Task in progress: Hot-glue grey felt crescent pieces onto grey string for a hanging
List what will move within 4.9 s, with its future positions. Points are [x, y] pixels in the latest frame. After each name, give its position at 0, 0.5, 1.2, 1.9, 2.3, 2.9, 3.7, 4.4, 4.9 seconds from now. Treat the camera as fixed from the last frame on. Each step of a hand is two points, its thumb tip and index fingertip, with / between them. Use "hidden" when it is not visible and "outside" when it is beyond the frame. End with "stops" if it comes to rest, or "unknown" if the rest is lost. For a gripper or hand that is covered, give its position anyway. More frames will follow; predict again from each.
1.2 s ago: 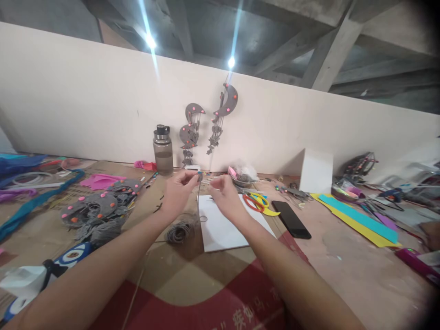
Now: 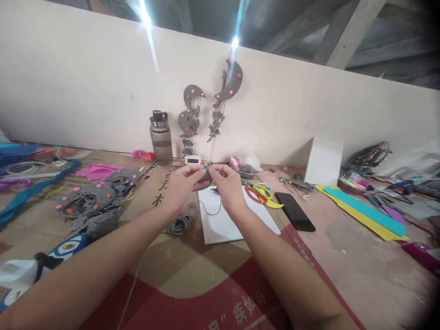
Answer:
grey felt crescent: [206, 177] [204, 179] [203, 186] [207, 187] [206, 188] [206, 192] [206, 192] [205, 191] [205, 186]
left hand: [208, 170]/[207, 171] [209, 170]/[205, 173] [207, 177]/[203, 178] [209, 182]/[204, 179] [210, 192]/[206, 183] [208, 195]/[207, 188] [211, 196]/[209, 186] [209, 194]/[207, 184] [208, 191]/[205, 181]
right hand: [209, 170]/[208, 170] [209, 171]/[207, 172] [209, 179]/[208, 181] [213, 179]/[212, 180] [211, 183]/[210, 185] [212, 182]/[211, 185] [212, 181]/[210, 183] [209, 181]/[208, 183] [211, 181]/[207, 179]

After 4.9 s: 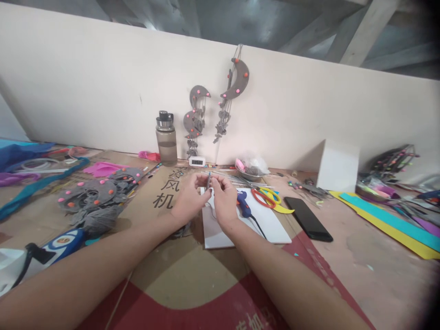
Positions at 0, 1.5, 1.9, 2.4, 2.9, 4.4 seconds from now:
blue hot glue gun: [242, 202] [242, 202] [242, 202] [242, 202] [232, 195] [215, 176]
grey felt crescent: [208, 184] [205, 188] [191, 177] [169, 158] [194, 175] [193, 177]
left hand: [210, 190]/[208, 179] [210, 176]/[207, 177] [191, 160]/[190, 163] [165, 143]/[165, 143] [194, 160]/[194, 164] [196, 166]/[194, 167]
right hand: [214, 179]/[210, 177] [210, 179]/[210, 179] [206, 179]/[203, 184] [213, 213]/[208, 231] [236, 199]/[238, 199] [212, 188]/[212, 182]

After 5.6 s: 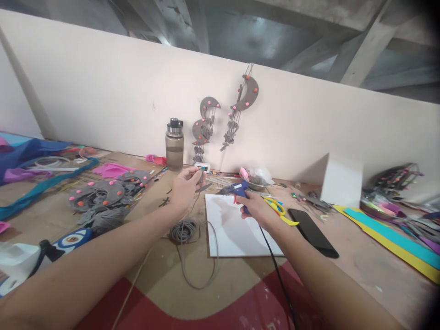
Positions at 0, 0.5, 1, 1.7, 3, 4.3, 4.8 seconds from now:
blue hot glue gun: [237, 190] [247, 207] stops
grey felt crescent: [201, 182] [204, 176] [212, 181] [212, 183] [211, 184] stops
left hand: [205, 170]/[203, 171] [208, 174]/[211, 172] [216, 174]/[214, 175] [217, 174]/[216, 175] [215, 177]/[212, 179] stops
right hand: [236, 198]/[237, 199] [213, 180]/[220, 176] [217, 176]/[216, 177] [219, 176]/[216, 181] [219, 177]/[216, 179] stops

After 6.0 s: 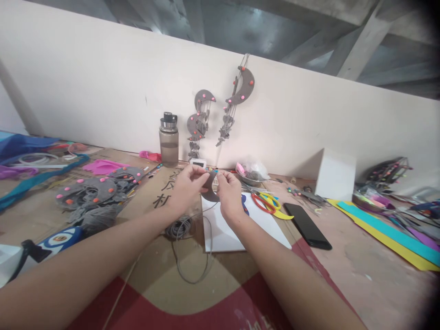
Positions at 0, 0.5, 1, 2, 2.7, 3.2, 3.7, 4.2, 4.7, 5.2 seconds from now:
blue hot glue gun: [243, 202] [243, 202] [243, 202] [243, 202] [243, 202] [243, 202] [234, 197] [230, 182] [225, 185] [224, 186]
grey felt crescent: [208, 186] [209, 183] [206, 180] [208, 182] [203, 181] [195, 180] [201, 184] stops
left hand: [211, 175]/[206, 174] [210, 180]/[206, 176] [208, 177]/[204, 173] [212, 174]/[208, 174] [207, 171]/[203, 172] [196, 165]/[192, 167] [200, 170]/[197, 172] [202, 173]/[198, 175] stops

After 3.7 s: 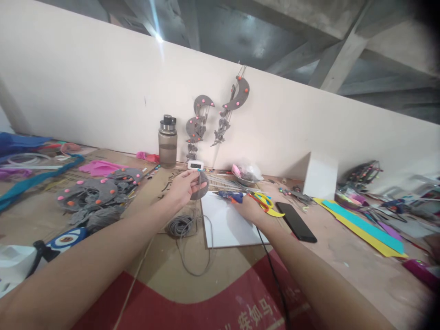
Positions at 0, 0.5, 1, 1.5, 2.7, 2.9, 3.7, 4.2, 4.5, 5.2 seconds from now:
blue hot glue gun: [232, 197] [231, 183] [225, 186] [224, 187] [236, 189] [235, 199] [242, 201] stops
left hand: [202, 171]/[198, 174] [204, 175]/[199, 177] [205, 176]/[201, 178] [206, 176]/[201, 178] [206, 176]/[204, 177] [207, 178]/[206, 178] [215, 181]/[212, 182] [216, 183]/[212, 185] [218, 183]/[214, 186] [215, 185]/[207, 185]
right hand: [238, 203]/[239, 204] [223, 192]/[222, 189] [219, 198]/[218, 194] [218, 199]/[218, 195] [235, 193]/[239, 200] [234, 184]/[237, 189] [216, 181]/[216, 183] [215, 182]/[216, 183] [214, 183]/[212, 182] [213, 185]/[211, 186]

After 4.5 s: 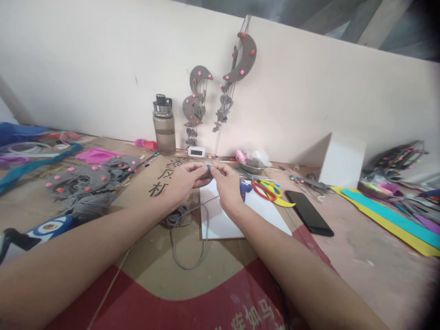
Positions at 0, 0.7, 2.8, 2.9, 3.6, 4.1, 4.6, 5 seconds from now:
grey felt crescent: [206, 173] [205, 176] hidden [201, 183] [201, 183] [209, 181] [206, 180] [209, 175]
left hand: [213, 168]/[209, 171] [211, 170]/[203, 171] [173, 161]/[171, 166] [173, 164]/[166, 168] unknown

